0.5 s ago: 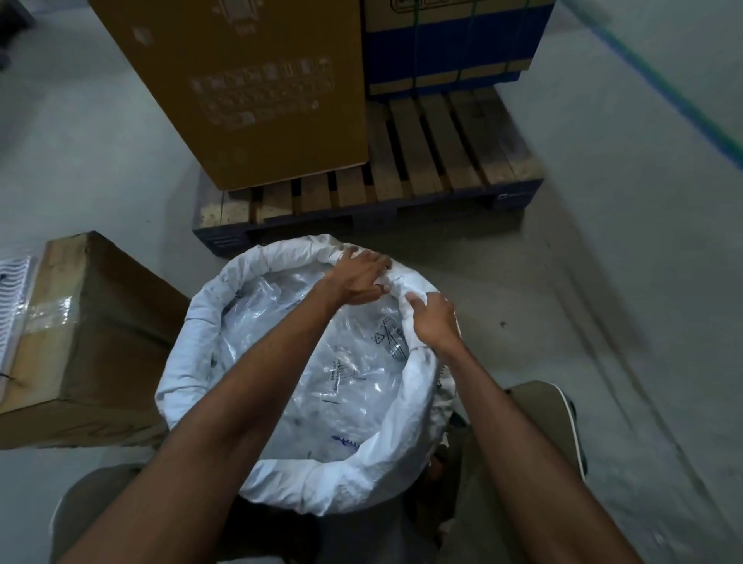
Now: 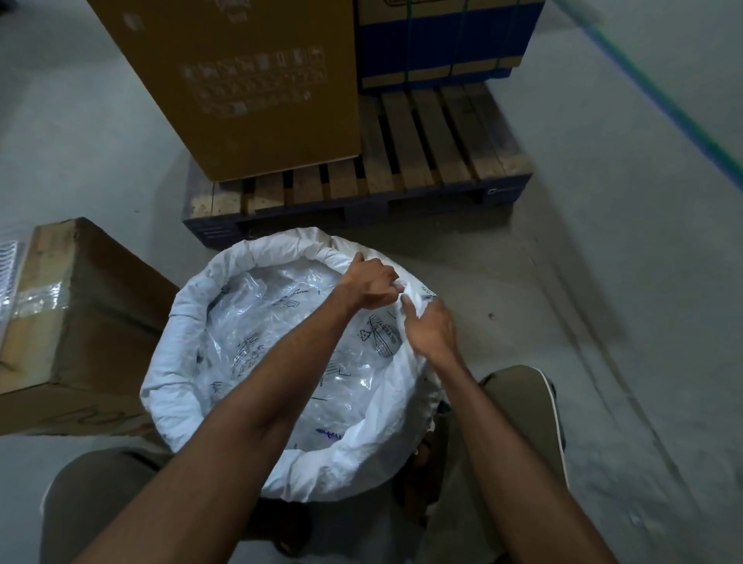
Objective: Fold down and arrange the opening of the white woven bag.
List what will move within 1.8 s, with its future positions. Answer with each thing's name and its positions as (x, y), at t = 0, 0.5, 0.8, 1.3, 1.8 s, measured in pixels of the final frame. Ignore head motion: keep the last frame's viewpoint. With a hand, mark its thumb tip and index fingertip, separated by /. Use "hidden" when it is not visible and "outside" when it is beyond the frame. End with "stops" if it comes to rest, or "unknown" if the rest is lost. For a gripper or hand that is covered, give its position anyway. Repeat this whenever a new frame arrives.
white woven bag: (293, 367) (298, 367) (303, 379) (304, 407) (300, 427)
left hand: (397, 283)/(385, 287) (415, 367)/(404, 349) (407, 397)/(394, 384) (372, 477)/(364, 441) (316, 460)/(312, 442)
right hand: (407, 295)/(425, 305) (422, 295)/(409, 323) (400, 337)/(434, 346) (374, 397)/(424, 374) (387, 429)/(425, 385)

